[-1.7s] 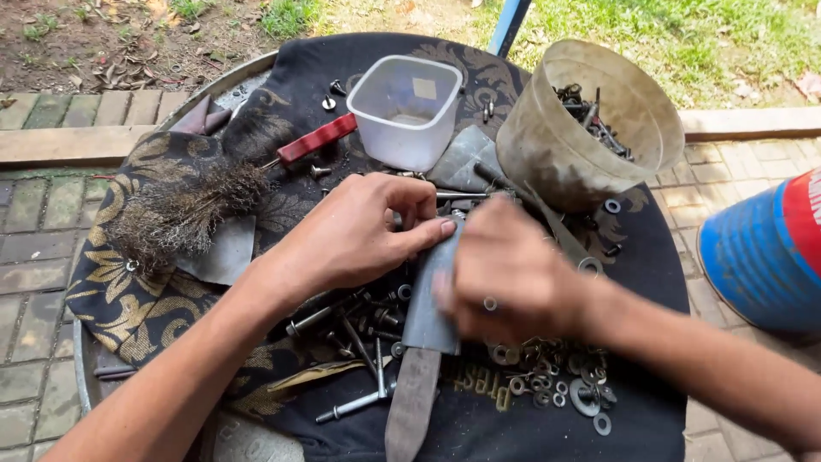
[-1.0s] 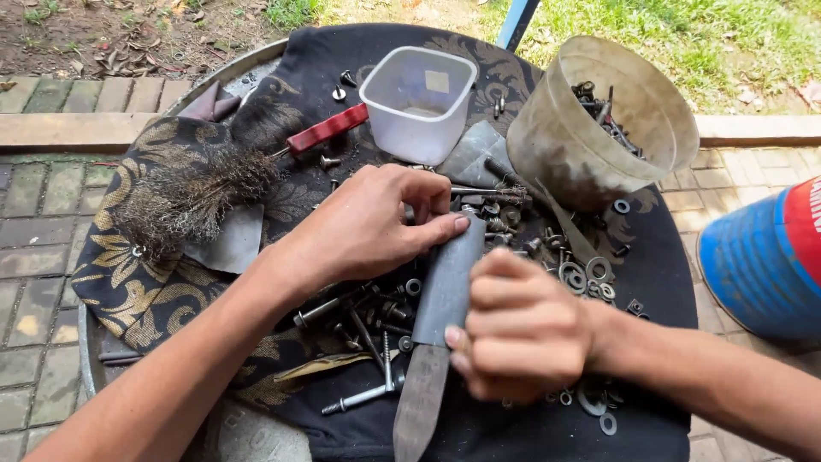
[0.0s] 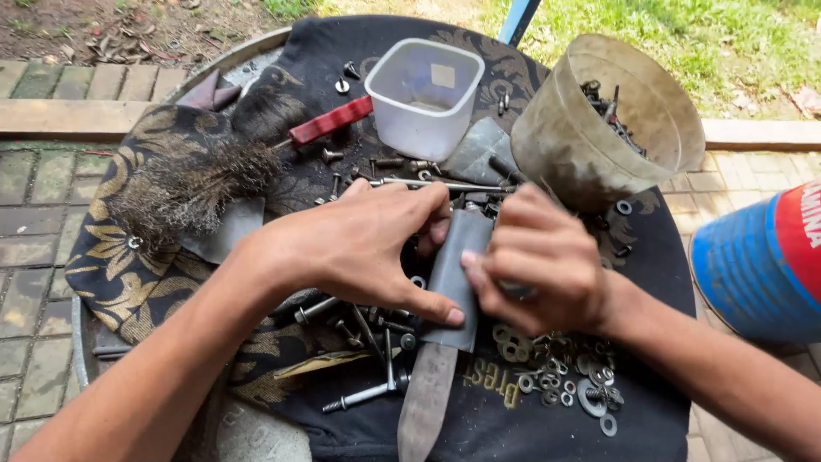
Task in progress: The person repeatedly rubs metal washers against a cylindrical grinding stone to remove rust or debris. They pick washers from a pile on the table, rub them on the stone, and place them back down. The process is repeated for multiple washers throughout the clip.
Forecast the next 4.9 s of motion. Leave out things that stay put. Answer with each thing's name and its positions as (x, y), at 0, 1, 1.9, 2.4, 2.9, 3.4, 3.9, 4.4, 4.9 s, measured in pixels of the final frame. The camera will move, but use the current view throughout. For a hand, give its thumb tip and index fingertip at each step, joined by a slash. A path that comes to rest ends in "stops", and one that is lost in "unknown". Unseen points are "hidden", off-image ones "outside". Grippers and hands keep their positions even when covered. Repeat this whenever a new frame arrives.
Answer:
right hand: (464, 265)/(490, 279) (463, 213)/(498, 235) (460, 228)/(493, 256) (459, 249)/(494, 278) (447, 259)/(478, 278) (458, 265)/(505, 291) (458, 318)/(472, 306) (467, 279)/(469, 267) (467, 273)/(467, 263)

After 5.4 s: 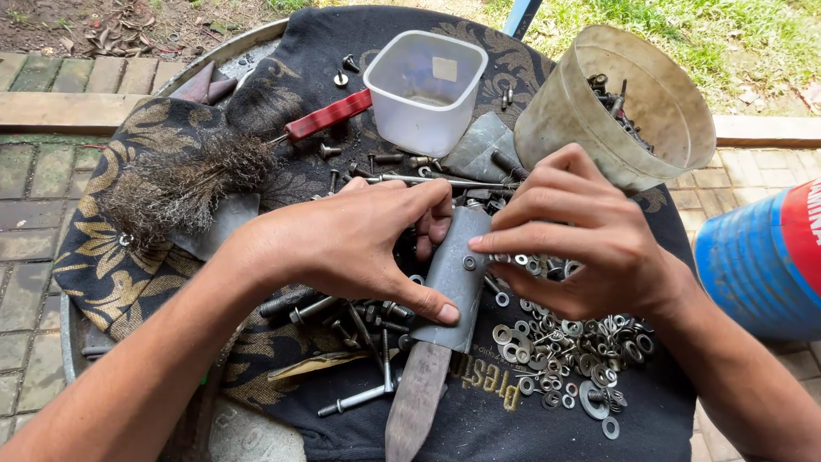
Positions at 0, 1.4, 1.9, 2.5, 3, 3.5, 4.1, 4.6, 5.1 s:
small metal washer: (470, 263) (475, 222) (475, 222) hidden hidden hidden hidden hidden hidden
right hand: (483, 262)/(470, 248) (487, 243)/(468, 225) (484, 239)/(469, 225) (478, 320)/(459, 290) (466, 312)/(451, 281) (472, 321)/(459, 292) (479, 228)/(467, 211) (475, 226)/(464, 206) (474, 224)/(461, 201)

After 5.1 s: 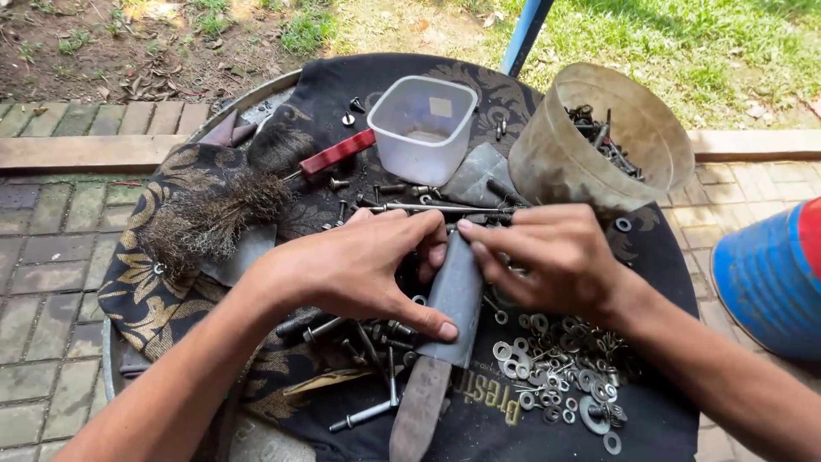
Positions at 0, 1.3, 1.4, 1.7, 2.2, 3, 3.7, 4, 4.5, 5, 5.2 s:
left hand: (453, 338)/(423, 268) (451, 340)/(423, 273) (452, 339)/(423, 270) (453, 339)/(423, 270) (456, 343)/(440, 257) (463, 280)/(449, 241) (457, 274)/(445, 234) stops
right hand: (473, 249)/(460, 228) (471, 318)/(458, 293) (481, 264)/(515, 290) (495, 257)/(479, 243) (495, 263)/(476, 246) (500, 305)/(470, 282) (491, 326)/(455, 295) (474, 401)/(448, 351) (450, 393)/(433, 352) (439, 380)/(427, 347) (449, 374)/(427, 326)

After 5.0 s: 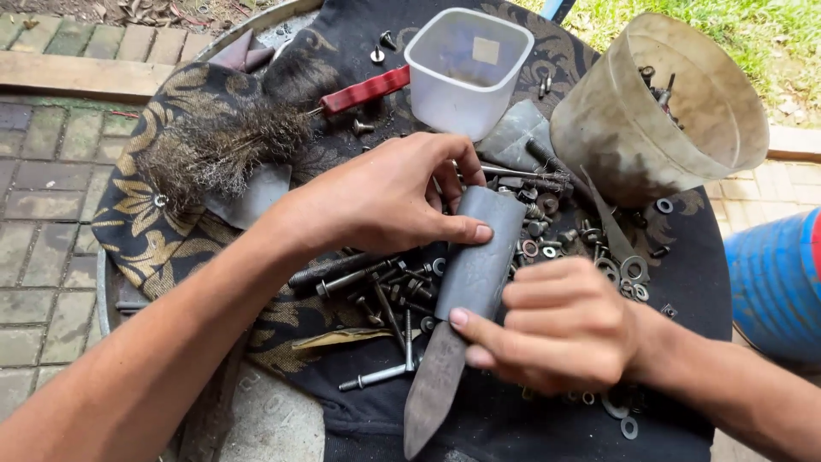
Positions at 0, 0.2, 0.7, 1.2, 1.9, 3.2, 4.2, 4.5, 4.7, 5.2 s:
right hand: (467, 347)/(455, 311) (478, 342)/(459, 289) (482, 395)/(451, 294) (500, 351)/(454, 294) (500, 301)/(465, 266) (474, 417)/(448, 323) (488, 427)/(450, 317) (489, 381)/(452, 282) (484, 434)/(446, 317) (475, 403)/(464, 320)

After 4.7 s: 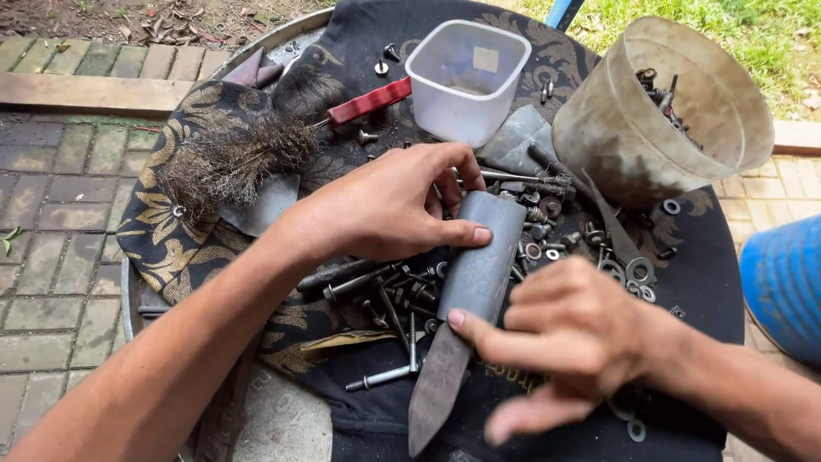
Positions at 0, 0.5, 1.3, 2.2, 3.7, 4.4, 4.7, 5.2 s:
right hand: (487, 436)/(449, 322) (477, 405)/(467, 324) (504, 369)/(478, 297) (522, 277)/(506, 230) (536, 241)/(510, 213) (528, 231)/(508, 209) (529, 245)/(510, 209) (531, 268)/(501, 226)

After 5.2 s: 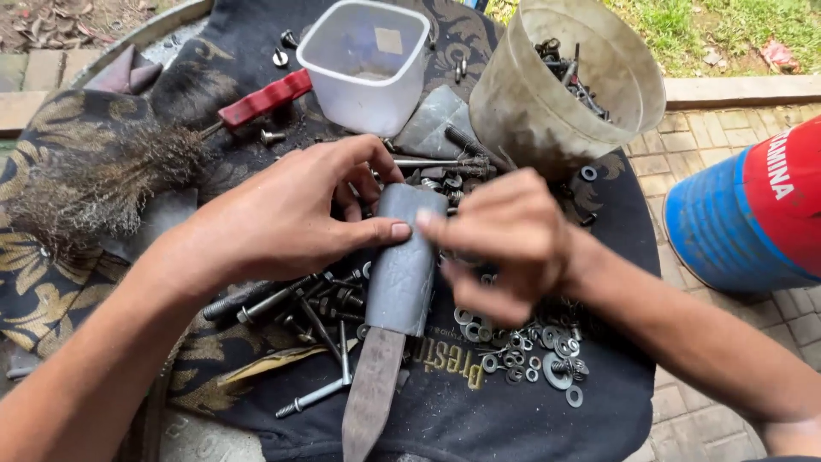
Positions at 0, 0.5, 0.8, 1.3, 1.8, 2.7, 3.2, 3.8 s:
left hand: (406, 238)/(396, 192) (403, 237)/(392, 192) (406, 237)/(397, 192) (411, 236)/(397, 189) (410, 238)/(395, 191) (407, 239)/(391, 193) (406, 243)/(393, 202) (418, 227)/(403, 200)
right hand: (456, 258)/(416, 221) (447, 269)/(409, 239) (458, 253)/(416, 239) (443, 316)/(392, 299) (445, 305)/(391, 281) (450, 212)/(474, 224) (469, 193)/(484, 202) (451, 200)/(471, 220)

